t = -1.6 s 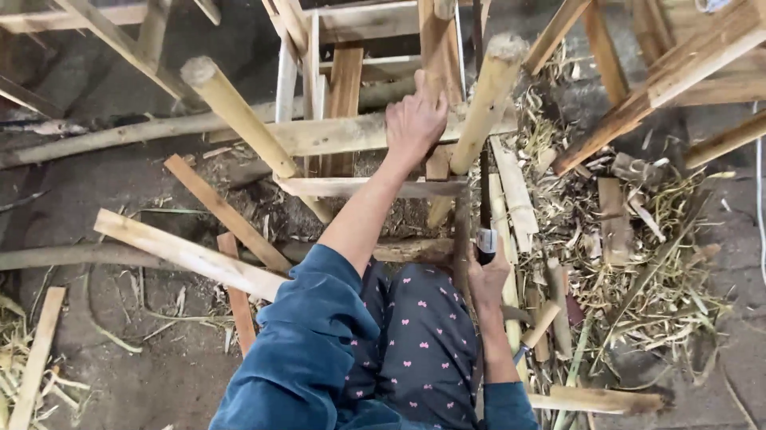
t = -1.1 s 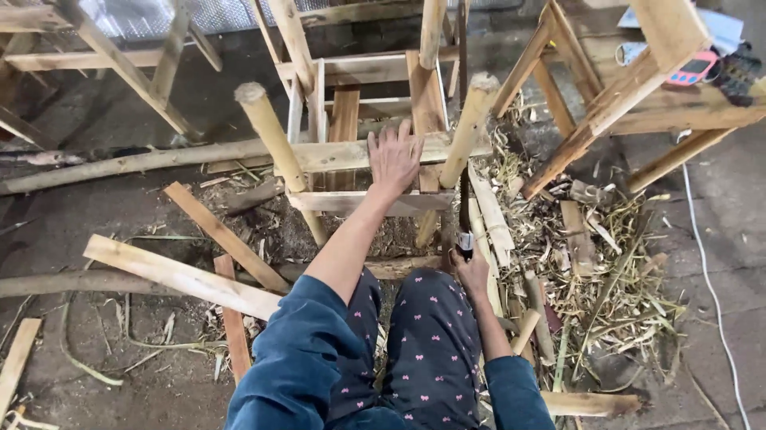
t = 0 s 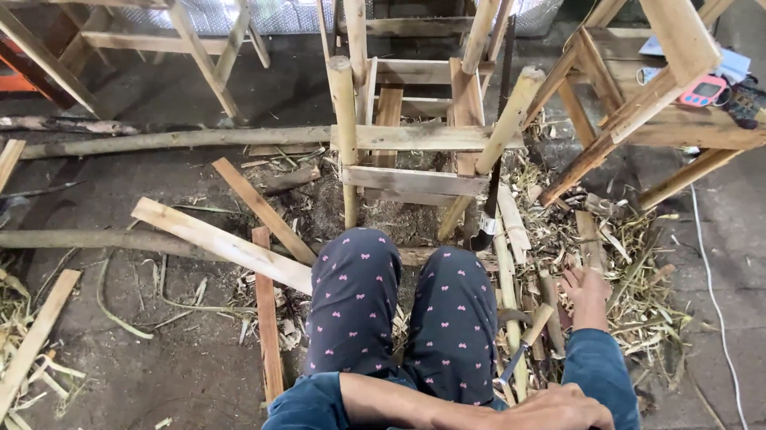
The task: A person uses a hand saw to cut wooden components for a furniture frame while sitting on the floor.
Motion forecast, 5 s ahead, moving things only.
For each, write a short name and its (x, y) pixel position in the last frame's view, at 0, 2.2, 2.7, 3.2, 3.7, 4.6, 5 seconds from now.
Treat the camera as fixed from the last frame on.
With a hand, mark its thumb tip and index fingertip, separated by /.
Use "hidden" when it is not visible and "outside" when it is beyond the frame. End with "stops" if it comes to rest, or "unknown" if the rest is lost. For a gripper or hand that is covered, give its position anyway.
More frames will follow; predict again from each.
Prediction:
pale flat wooden plank: (425, 137) (425, 137) (425, 137) (425, 137) (422, 154) (418, 160) (415, 156)
right hand: (581, 272)/(590, 268) (651, 300)/(649, 298) (606, 301)/(605, 296) (488, 278)/(510, 257) (464, 251)/(479, 247) (479, 246)/(485, 262) (477, 261)/(482, 267)

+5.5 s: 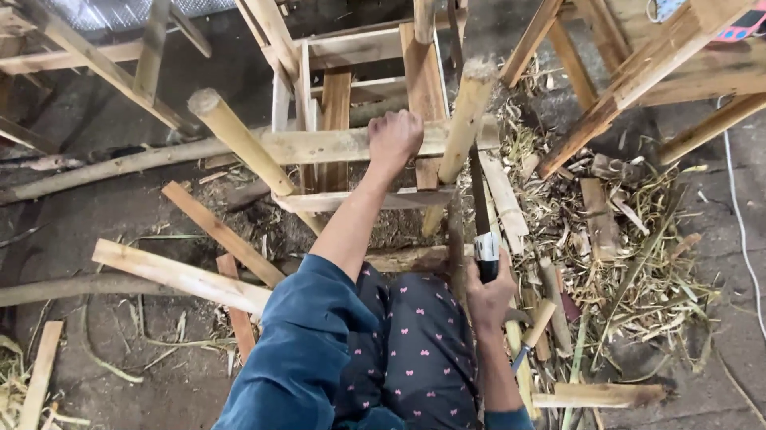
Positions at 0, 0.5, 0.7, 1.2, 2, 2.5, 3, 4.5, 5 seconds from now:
hand saw with black and white handle: (480, 197) (467, 194) (472, 209) (480, 202) (486, 170) (503, 150) (491, 218) (469, 218) (472, 190)
left hand: (412, 122)/(406, 127) (411, 121)/(404, 130) (414, 120)/(409, 132) (405, 119)/(403, 141) (417, 115)/(414, 126) (420, 125)/(407, 135) (407, 130)/(406, 145) (411, 125)/(407, 136) (408, 124)/(406, 136)
right hand: (470, 259)/(485, 248) (448, 242)/(463, 232) (457, 257)/(473, 257) (470, 278)/(508, 246) (478, 233)/(497, 198) (481, 239)/(506, 209) (486, 300)/(512, 275) (486, 307)/(509, 269) (486, 260)/(497, 213)

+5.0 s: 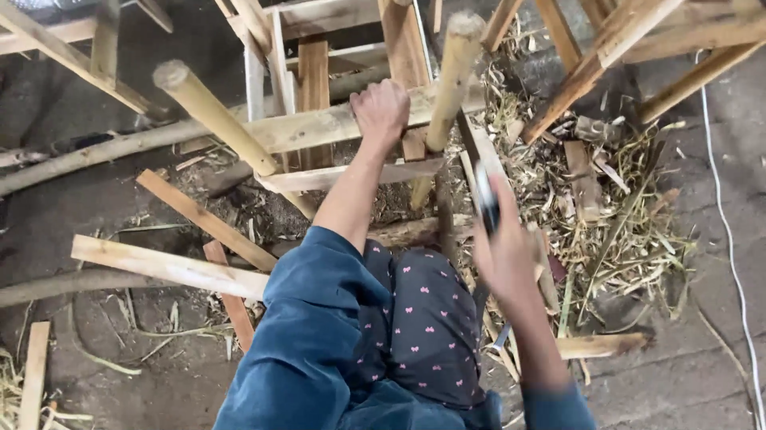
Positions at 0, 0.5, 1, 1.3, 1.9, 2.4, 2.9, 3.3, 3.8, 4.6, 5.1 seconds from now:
hand saw with black and white handle: (470, 149) (472, 132) (458, 138) (461, 128) (467, 137) (480, 177) (473, 138) (477, 197) (463, 126) (461, 142) (479, 212)
left hand: (396, 89)/(395, 102) (407, 84)/(399, 98) (396, 92)/(400, 104) (399, 94)/(393, 89) (404, 97)/(401, 115) (395, 94)/(394, 115) (396, 90)/(396, 108) (388, 93)/(389, 104) (400, 99)/(399, 111) (396, 105)/(395, 124) (395, 95)/(392, 111)
right hand: (481, 225)/(492, 176) (476, 206)/(491, 155) (459, 194)/(476, 144) (468, 197)/(485, 148) (469, 199)/(484, 156) (479, 256)/(496, 218) (482, 235)/(492, 189) (484, 291)/(500, 247) (461, 194)/(477, 143) (459, 224)/(478, 173) (477, 298)/(497, 260)

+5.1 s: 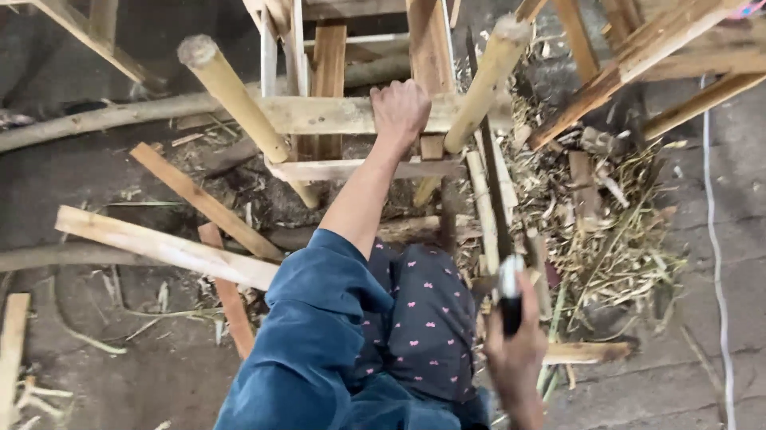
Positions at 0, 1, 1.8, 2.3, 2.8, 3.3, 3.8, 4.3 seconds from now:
hand saw with black and white handle: (499, 215) (493, 161) (500, 216) (502, 158) (499, 214) (502, 215) (536, 349) hidden
pale flat wooden plank: (385, 115) (386, 116) (381, 113) (380, 113) (380, 109) (381, 9) (354, 181) (312, 138)
left hand: (417, 92)/(413, 108) (414, 89)/(412, 109) (417, 89)/(415, 95) (424, 91)/(420, 98) (419, 80)/(413, 101) outside (444, 160)/(431, 170) (411, 96)/(397, 123)
right hand: (493, 302)/(518, 265) (492, 249)/(514, 206) (488, 301)/(519, 264) (494, 220)/(531, 186) (500, 286)/(508, 260) (502, 298)/(512, 283) (565, 324)/(661, 211) (491, 164)/(504, 171)

